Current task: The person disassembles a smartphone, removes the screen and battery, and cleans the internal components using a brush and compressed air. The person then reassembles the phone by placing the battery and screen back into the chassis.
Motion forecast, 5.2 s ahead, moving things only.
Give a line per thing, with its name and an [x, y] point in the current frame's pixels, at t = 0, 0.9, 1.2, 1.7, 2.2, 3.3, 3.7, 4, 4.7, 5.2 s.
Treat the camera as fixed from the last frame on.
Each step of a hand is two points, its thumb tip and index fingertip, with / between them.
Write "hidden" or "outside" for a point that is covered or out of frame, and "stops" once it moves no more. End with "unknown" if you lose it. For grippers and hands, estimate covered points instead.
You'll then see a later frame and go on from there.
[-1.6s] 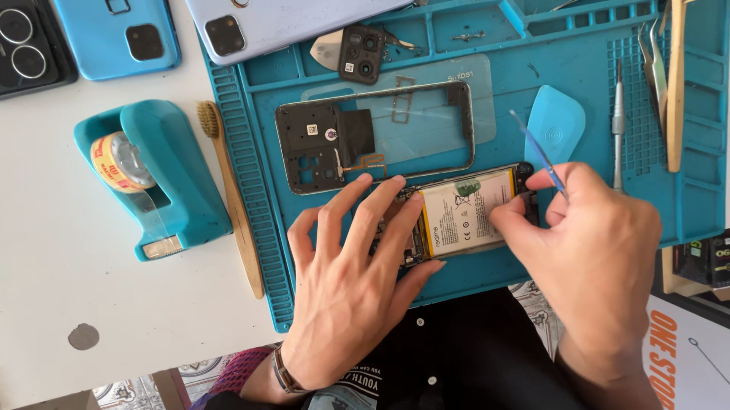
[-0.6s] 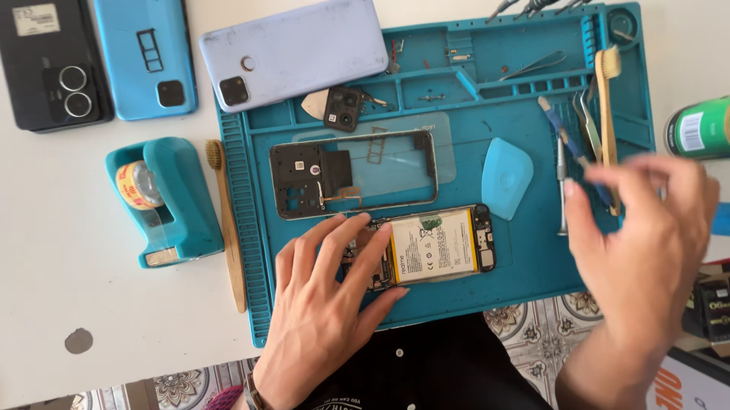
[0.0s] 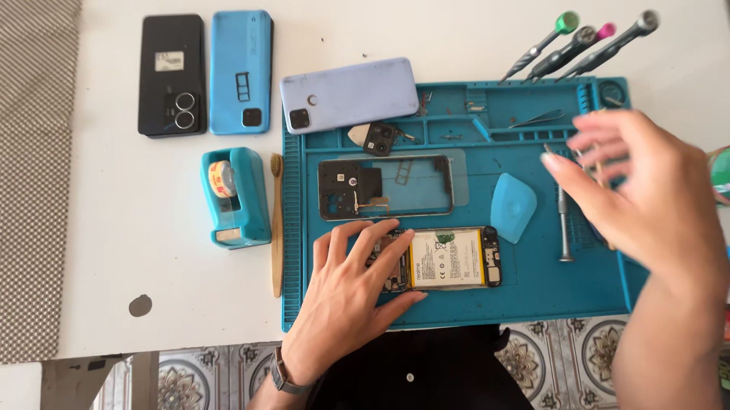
blue-handled tweezers: [563, 167] [565, 182] stops
dark grey precision screwdriver: [561, 56] [568, 22] [577, 19] [586, 177] [570, 255] [545, 223] [535, 220] [550, 218] [616, 214] [551, 256]
left hand: [422, 298]/[408, 234] [421, 293]/[402, 228] [420, 293]/[403, 228] [420, 294]/[403, 227] [422, 292]/[406, 227] [420, 289]/[413, 233] [419, 291]/[412, 235] [417, 290]/[410, 233] [349, 240]/[347, 230] [438, 304]/[424, 242]
right hand: [553, 162]/[583, 126] [553, 28]/[554, 40] [563, 21]/[573, 23] [580, 170]/[577, 148] [545, 248]/[611, 236] [512, 214]/[584, 207] [505, 222]/[574, 209] [540, 215]/[606, 209] [602, 216]/[663, 203] [516, 247]/[520, 242]

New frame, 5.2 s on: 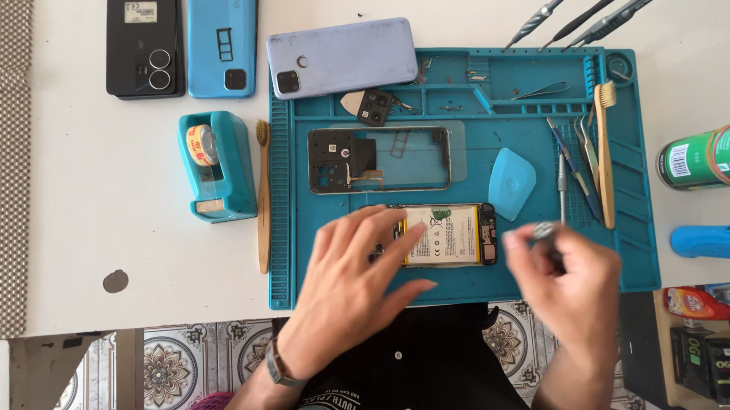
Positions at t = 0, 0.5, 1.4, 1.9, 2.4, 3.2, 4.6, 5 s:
dark grey precision screwdriver: [547, 241] [501, 227] [568, 229] [551, 213] [435, 256] [452, 208] [432, 208] [408, 100]
small black speaker module: [488, 237] [490, 239] [530, 228] [442, 232] [342, 237] [316, 211] [380, 274] [357, 220]
left hand: [431, 289]/[419, 225] [429, 273]/[399, 189] [429, 275]/[395, 192] [309, 240]/[293, 214] [329, 249]/[331, 232] [312, 235]/[301, 212] [350, 296]/[356, 277] [330, 240]/[333, 226]
right hand: [512, 236]/[517, 231] [479, 234]/[505, 243] [540, 224]/[540, 224] [520, 202]/[533, 202] [418, 265]/[419, 238] [448, 217]/[463, 179] [410, 212]/[418, 208] [386, 110]/[394, 103]

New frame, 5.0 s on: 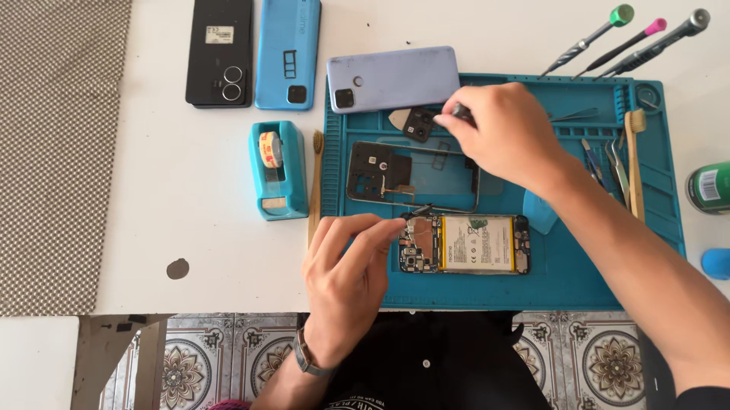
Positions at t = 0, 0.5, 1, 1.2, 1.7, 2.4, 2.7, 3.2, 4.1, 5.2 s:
dark grey precision screwdriver: [461, 112] [487, 199] [483, 133] [485, 131] [565, 173] [542, 223] [529, 211] [528, 205] [556, 205] [556, 205]
small black speaker module: [417, 213] [432, 208] [450, 125] [450, 118] stops
green spray can: [709, 188] [709, 188] [709, 188] [709, 188] [709, 188] [709, 188] [709, 188] [709, 188] [709, 188] [691, 230]
left hand: [387, 231]/[395, 217] [446, 220]/[432, 209] [412, 238]/[395, 223] [410, 241]/[396, 228] [415, 250]/[399, 230] [441, 276]/[402, 204] [442, 271]/[403, 204] [445, 272]/[446, 236] [443, 276]/[438, 240] [461, 340]/[453, 264]
right hand: [439, 119]/[446, 115] [445, 222]/[442, 213] [463, 135]/[466, 128] [464, 129]/[464, 123] [520, 212]/[525, 169] [501, 239]/[499, 209] [501, 217]/[500, 210] [495, 211]/[502, 207] [483, 280]/[496, 206] [612, 309]/[646, 242]

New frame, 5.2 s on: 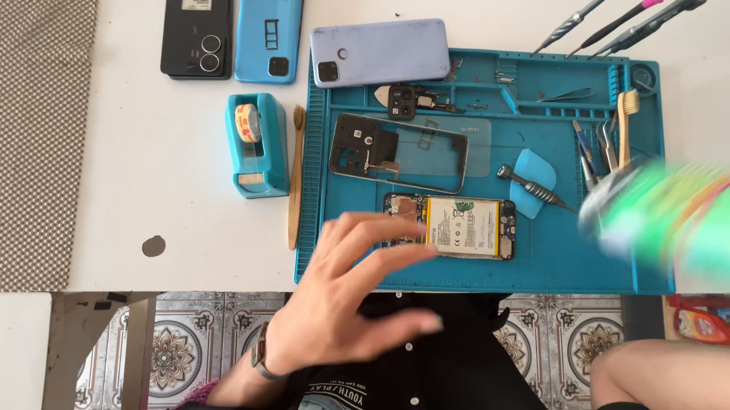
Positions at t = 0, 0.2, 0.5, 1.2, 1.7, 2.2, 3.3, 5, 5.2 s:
green spray can: [667, 214] [576, 373] [521, 342] [471, 332] [461, 329] [531, 389] [506, 315] hidden outside
bamboo toothbrush with pale bristles: [624, 137] [624, 137] [624, 137] [648, 154] [510, 258] hidden [397, 246] [427, 261] [445, 272]
left hand: [433, 326]/[426, 250] outside/[483, 287] [480, 405]/[517, 322] [478, 403]/[492, 334] [455, 398]/[493, 325] outside/[518, 359] [402, 255]/[391, 208] [424, 272]/[426, 258] [440, 288]/[442, 274]
right hand: [586, 295]/[623, 227] [657, 353]/[653, 260] [626, 305]/[616, 217] [628, 172]/[642, 167] [525, 324]/[532, 261] [595, 394]/[595, 389] [462, 320]/[507, 263] unknown

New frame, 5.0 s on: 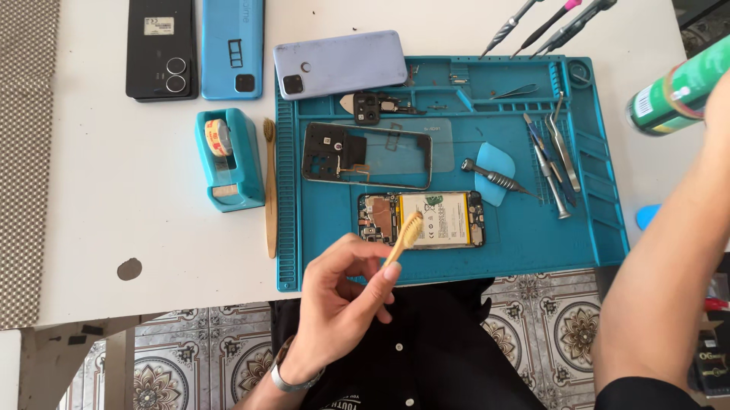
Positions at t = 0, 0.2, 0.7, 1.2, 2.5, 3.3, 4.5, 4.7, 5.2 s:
green spray can: hidden [656, 95] [650, 94] [594, 113] stops
bamboo toothbrush with pale bristles: [395, 256] [413, 266] [435, 287] [436, 288] [451, 219] [451, 229] [434, 205] [430, 201] [436, 235]
left hand: [395, 269]/[396, 256] [411, 282]/[412, 269] [440, 291]/[437, 278] [438, 298]/[437, 290] [409, 260]/[393, 227] [396, 259]/[356, 182] [398, 256]/[345, 183] [399, 255]/[331, 182] [398, 257]/[349, 199]

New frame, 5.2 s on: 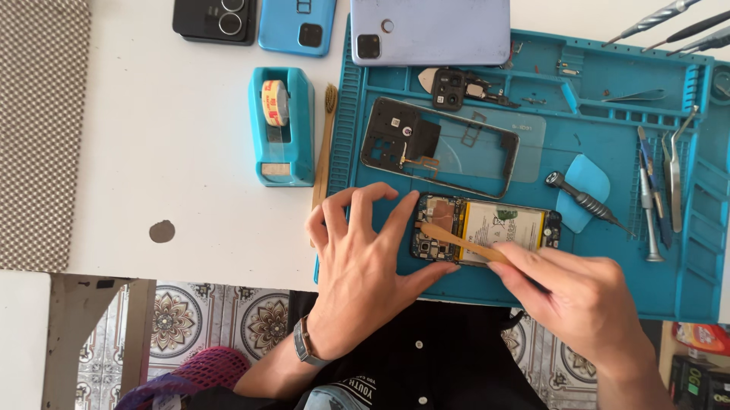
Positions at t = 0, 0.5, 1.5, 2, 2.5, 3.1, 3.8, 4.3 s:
bamboo toothbrush with pale bristles: [496, 255] [512, 241] [520, 264] [525, 255] [518, 278] [516, 282] [533, 275] [502, 171]
left hand: [452, 273]/[410, 199] [452, 274]/[408, 201] [446, 271]/[427, 227] [447, 272]/[440, 209] [432, 267]/[430, 194] [428, 268]/[430, 196] [426, 272]/[428, 189] [418, 246]/[411, 209]
right hand: [500, 269]/[502, 243] [514, 258]/[513, 232] [522, 278]/[527, 249] [531, 278]/[535, 245] [526, 284]/[526, 257] [519, 290]/[519, 266] [533, 290]/[533, 266] [500, 197]/[520, 141]

